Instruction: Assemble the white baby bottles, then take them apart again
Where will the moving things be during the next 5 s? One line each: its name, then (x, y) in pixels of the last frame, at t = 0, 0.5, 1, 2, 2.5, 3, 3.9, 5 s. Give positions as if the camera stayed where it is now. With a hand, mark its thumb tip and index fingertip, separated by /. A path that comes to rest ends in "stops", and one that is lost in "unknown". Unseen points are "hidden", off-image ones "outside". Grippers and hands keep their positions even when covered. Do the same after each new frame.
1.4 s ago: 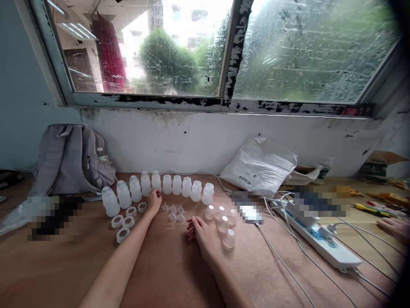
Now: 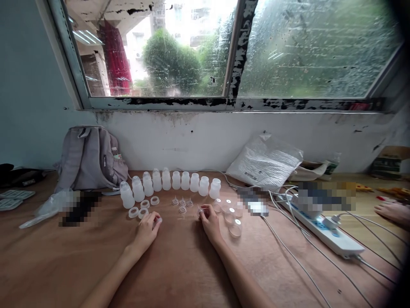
white screw ring: (157, 219) (189, 207) (190, 210) (196, 216) (197, 215) (198, 217) (186, 215) (191, 213)
clear silicone nipple: (191, 210) (201, 210) (194, 213) (196, 215) (197, 215) (197, 216) (186, 213) (190, 212)
left hand: (159, 221)/(160, 221) (186, 206)/(184, 203) (186, 208)/(185, 205) (192, 212)/(193, 210) (195, 215)/(195, 213) (197, 222)/(197, 216) (186, 214)/(188, 212) (194, 212)/(193, 217)
right hand: (200, 211)/(201, 209) (200, 209)/(201, 210) (193, 213)/(193, 208) (195, 214)/(196, 213) (196, 214)/(199, 215) (199, 216)/(202, 216) (195, 211)/(193, 210) (198, 210)/(200, 219)

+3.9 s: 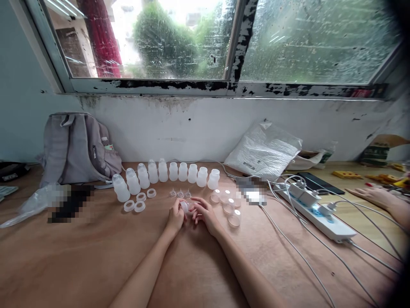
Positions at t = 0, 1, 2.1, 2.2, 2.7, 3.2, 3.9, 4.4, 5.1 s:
white baby bottle body: (173, 171) (173, 171) (176, 174) (176, 189) (178, 201) (182, 209) (184, 209) (184, 209) (188, 223)
white screw ring: (184, 207) (189, 205) (197, 201) (197, 200) (195, 200) (193, 204) (195, 205) (195, 206) (198, 212)
clear silicone nipple: (184, 205) (189, 204) (192, 197) (193, 197) (193, 199) (198, 203) (200, 203) (200, 205) hidden
left hand: (185, 207)/(187, 204) (193, 204)/(191, 209) (173, 177)/(172, 174) (171, 187)/(171, 183) (184, 210)/(175, 191) (181, 215)/(182, 200) (181, 215)/(185, 200) (180, 215)/(185, 200) (189, 212)/(199, 221)
right hand: (195, 204)/(192, 202) (197, 202)/(199, 211) (204, 198)/(203, 200) (204, 198)/(203, 200) (202, 200)/(201, 198) (203, 201)/(201, 199) (202, 199)/(205, 206) (201, 201)/(207, 210) (201, 205)/(195, 201)

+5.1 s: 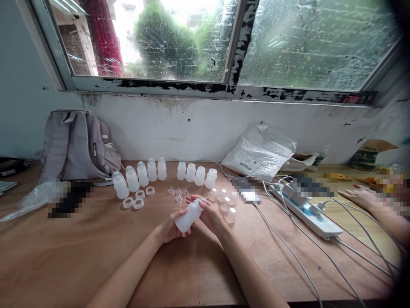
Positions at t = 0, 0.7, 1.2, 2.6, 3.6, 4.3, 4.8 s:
white baby bottle body: (186, 220) (182, 210) (176, 202) (182, 212) (181, 206) (169, 171) (170, 170)
white screw ring: (195, 209) (187, 203) (183, 196) (192, 207) (193, 200) (170, 164) (170, 163)
clear silicone nipple: hidden hidden (189, 191) (197, 207) (199, 198) hidden hidden
clear bottle cap: (231, 216) (231, 216) hidden (199, 206) (200, 197) (171, 160) (171, 159)
left hand: (187, 209)/(196, 217) (186, 215)/(183, 200) (181, 208)/(175, 195) (183, 220)/(184, 203) (181, 210)/(182, 196) (161, 203)/(159, 191) (162, 201)/(158, 191)
right hand: (199, 202)/(193, 198) (188, 196)/(188, 197) (208, 201)/(209, 203) (198, 199)/(195, 206) (200, 194)/(200, 194) (173, 163)/(172, 158) (171, 163)/(171, 158)

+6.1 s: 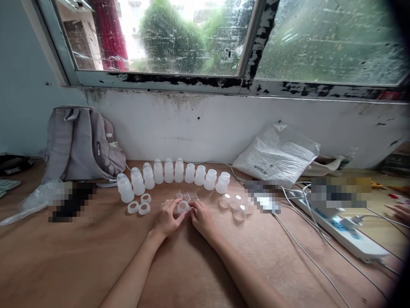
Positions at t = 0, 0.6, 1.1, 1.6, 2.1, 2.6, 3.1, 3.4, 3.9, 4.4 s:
clear silicone nipple: (191, 205) (185, 208) (187, 208) (184, 207) stops
left hand: (184, 211)/(183, 199) (184, 215)/(183, 206) (185, 208)/(186, 206) (182, 207)/(182, 208) (183, 209)/(184, 211) (181, 211)/(184, 205) stops
right hand: (194, 210)/(188, 207) (186, 205)/(184, 207) (191, 201)/(188, 204) (184, 207)/(183, 207) (185, 208)/(187, 213) (187, 208)/(184, 206) stops

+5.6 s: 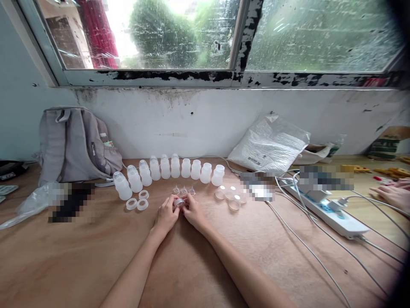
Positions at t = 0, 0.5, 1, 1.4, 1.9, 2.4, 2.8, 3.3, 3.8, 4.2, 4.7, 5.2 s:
white baby bottle body: (186, 168) (186, 168) (186, 168) (186, 168) (186, 168) (186, 168) (186, 168) (186, 168) (183, 172) (191, 196) (186, 200) (188, 203)
white screw ring: (179, 202) (179, 201) (179, 202) (182, 204) (182, 202) (181, 202) (178, 204) (165, 197) (159, 198) (163, 200) (171, 199) (174, 199)
clear silicone nipple: (179, 201) (179, 200) (179, 201) (182, 203) (182, 202) (181, 201) (178, 203) (165, 197) (159, 198) (163, 200) (170, 199) (170, 198)
left hand: (177, 207)/(180, 201) (179, 206)/(180, 199) (179, 205)/(180, 202) (180, 209)/(184, 202) (184, 207)/(186, 198) (180, 205)/(182, 198) (177, 204)/(179, 201) (166, 194)/(164, 194) (162, 196)/(163, 192) (166, 198)/(167, 195) (167, 194)/(170, 192) (175, 197)/(171, 191)
right hand: (183, 206)/(180, 201) (183, 204)/(181, 200) (183, 204)/(181, 203) (184, 204)/(184, 203) (187, 201)/(187, 201) (185, 202)/(183, 200) (182, 201)/(180, 203) (188, 182)/(188, 173) (183, 168)/(183, 168) (195, 186)/(197, 186) (183, 209)/(188, 197) (187, 208)/(186, 194)

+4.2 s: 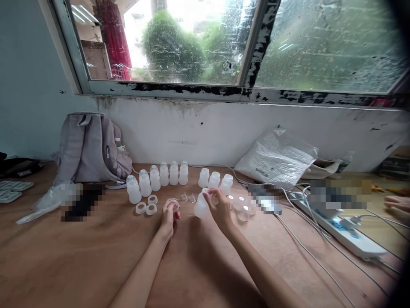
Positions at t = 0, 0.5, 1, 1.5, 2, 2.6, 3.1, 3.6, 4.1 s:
white baby bottle body: (202, 204) (196, 207) (197, 210) (200, 211) (197, 212) (197, 211) (193, 217) (190, 226) (192, 227)
white screw ring: (173, 205) (181, 205) (184, 205) (185, 208) (183, 204) (183, 205) (181, 206) (179, 214) (180, 213)
left hand: (176, 204)/(176, 201) (177, 199)/(180, 198) (185, 204)/(181, 197) (184, 203)/(183, 205) (179, 201)/(179, 195) (181, 201)/(182, 201) (179, 198)/(187, 202) (182, 207)/(183, 208) (182, 207)/(183, 207)
right hand: (206, 194)/(207, 193) (193, 216)/(197, 204) (196, 215)/(196, 202) (196, 216)/(199, 208) (200, 209)/(199, 208) (197, 211)/(197, 207) (192, 222)/(192, 212) (189, 221)/(186, 224) (194, 217)/(188, 232)

